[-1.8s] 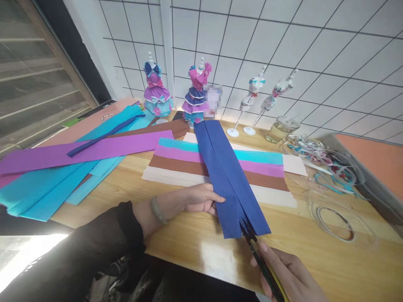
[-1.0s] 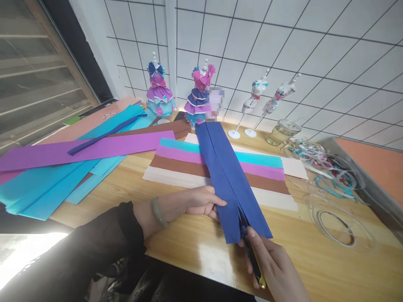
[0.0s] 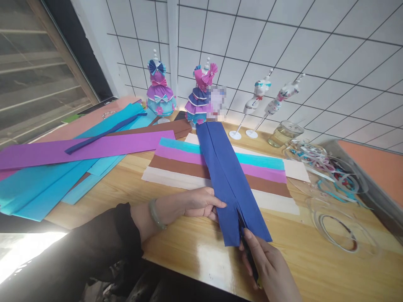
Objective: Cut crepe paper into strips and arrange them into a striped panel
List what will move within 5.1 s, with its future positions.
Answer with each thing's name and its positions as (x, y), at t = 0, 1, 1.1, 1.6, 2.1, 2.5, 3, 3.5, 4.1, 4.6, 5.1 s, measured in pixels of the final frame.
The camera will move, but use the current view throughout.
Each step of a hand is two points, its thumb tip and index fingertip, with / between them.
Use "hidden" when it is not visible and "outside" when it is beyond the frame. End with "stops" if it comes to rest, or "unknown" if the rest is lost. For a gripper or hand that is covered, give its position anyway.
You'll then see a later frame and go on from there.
black and yellow thread snips: (248, 248) hidden hidden (260, 248) (257, 251) (256, 247) (251, 240) (249, 235) (248, 236) (246, 236) (248, 239)
left hand: (229, 209)/(237, 206) (228, 204)/(233, 204) (228, 193)/(232, 202) (224, 192)/(233, 194) (224, 193)/(232, 197) (224, 193)/(230, 199) (223, 194)/(230, 197) (223, 193)/(232, 197) (224, 193)/(232, 196) (224, 193)/(232, 197) (225, 194)/(230, 192)

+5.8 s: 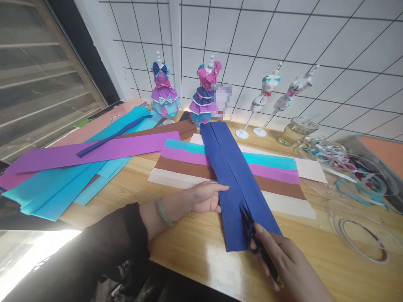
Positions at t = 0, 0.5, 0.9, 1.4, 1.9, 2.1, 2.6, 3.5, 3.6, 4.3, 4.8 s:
black and yellow thread snips: (259, 244) (255, 239) (252, 233) (250, 230) (249, 227) (248, 227) (246, 227) (245, 228) (245, 228) (244, 221) (244, 217)
right hand: (254, 226)/(251, 251) (250, 221)/(247, 245) (248, 216)/(244, 236) (249, 212)/(242, 232) (247, 211)/(241, 232) (246, 211)/(241, 233) (244, 210)/(241, 234) (241, 211)/(242, 234) (241, 213)/(240, 234) (240, 204)/(237, 227) (239, 199)/(237, 221)

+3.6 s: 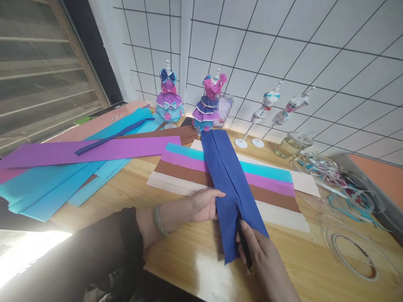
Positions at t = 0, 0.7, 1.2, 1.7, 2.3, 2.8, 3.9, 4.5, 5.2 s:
wide dark blue crepe paper sheet: (230, 186) (230, 185) (229, 186) (229, 186) (231, 188) (234, 194) (239, 205) stops
black and yellow thread snips: (243, 238) (243, 231) (242, 227) (242, 226) (242, 228) (297, 231) (265, 243) (263, 255) (259, 260)
left hand: (226, 196)/(238, 198) (225, 197)/(235, 200) (225, 197)/(237, 196) (226, 197)/(237, 197) (225, 197)/(236, 198) (225, 188)/(237, 193) (233, 199)/(240, 198) (239, 217)/(243, 208) (236, 219)/(240, 208)
right hand: (240, 223)/(237, 244) (239, 214)/(235, 237) (239, 208)/(235, 231) (238, 209)/(235, 231) (238, 212)/(234, 234) (289, 230)/(292, 254) (272, 239)/(267, 262) (268, 245)/(254, 260) (262, 244)/(244, 262)

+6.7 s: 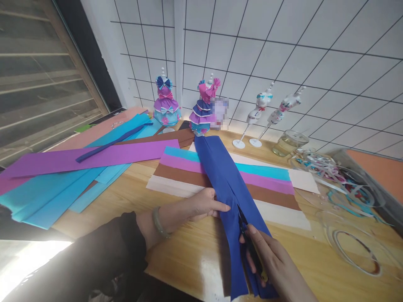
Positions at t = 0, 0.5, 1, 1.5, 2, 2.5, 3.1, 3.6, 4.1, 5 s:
black and yellow thread snips: (251, 243) (249, 238) (249, 236) (247, 236) (246, 236) (243, 232) (241, 227) (241, 228) (239, 226) (237, 219)
left hand: (233, 211)/(236, 205) (233, 207)/(237, 199) (233, 207)/(236, 198) (232, 207)/(236, 197) (232, 207)/(236, 197) (231, 207)/(234, 198) (232, 209)/(235, 198) (232, 208)/(235, 198) (225, 190)/(227, 197) (224, 192)/(230, 190)
right hand: (249, 225)/(241, 244) (247, 220)/(241, 238) (248, 219)/(241, 243) (247, 219)/(241, 244) (245, 219)/(241, 244) (242, 219)/(237, 241) (239, 214)/(237, 237) (238, 213)/(238, 238) (237, 211)/(235, 233) (234, 204)/(235, 229)

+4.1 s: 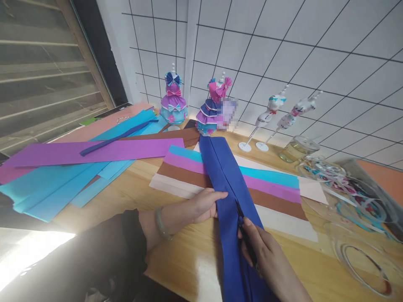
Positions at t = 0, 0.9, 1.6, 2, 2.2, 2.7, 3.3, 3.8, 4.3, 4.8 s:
black and yellow thread snips: (246, 233) (243, 226) (243, 228) (242, 224) (241, 221) (240, 220) (240, 217) (237, 211) (238, 212) (287, 222)
left hand: (231, 194)/(233, 201) (230, 196)/(236, 195) stops
right hand: (244, 218)/(240, 240) (241, 210)/(240, 236) (238, 210)/(238, 234) (237, 207)/(236, 227) (237, 203)/(235, 224) (236, 203)/(239, 227) (234, 199)/(235, 222) (232, 194)/(235, 217) (233, 197)/(234, 217) (281, 224)/(277, 240)

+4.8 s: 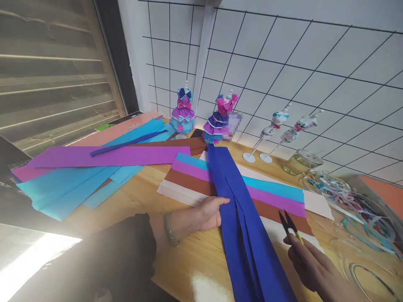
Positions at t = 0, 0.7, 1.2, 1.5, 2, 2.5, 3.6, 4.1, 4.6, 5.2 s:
wide dark blue crepe paper sheet: (241, 219) (254, 226) (262, 225) (262, 229) (256, 225) (249, 219) (249, 215) (247, 213) (245, 213) (241, 211)
black and yellow thread snips: (293, 235) (319, 272) (329, 252) (300, 240) (272, 241) (266, 232) (258, 225) (255, 222) (254, 222) (252, 218)
left hand: (232, 202)/(241, 202) (237, 208)/(248, 214) (231, 193)/(239, 192) (235, 198)/(238, 199) (239, 209)/(239, 199) (239, 211)/(237, 202) (234, 203)/(222, 199) (233, 203)/(227, 199) (232, 203)/(223, 198) (231, 203)/(223, 201)
right hand: (287, 236)/(284, 253) (303, 276)/(302, 275) (318, 257)/(321, 261) (310, 236)/(290, 248) (269, 229)/(265, 253) (261, 218)/(261, 239) (255, 213)/(252, 233) (253, 213)/(252, 234) (253, 214)/(252, 233) (247, 209)/(249, 228)

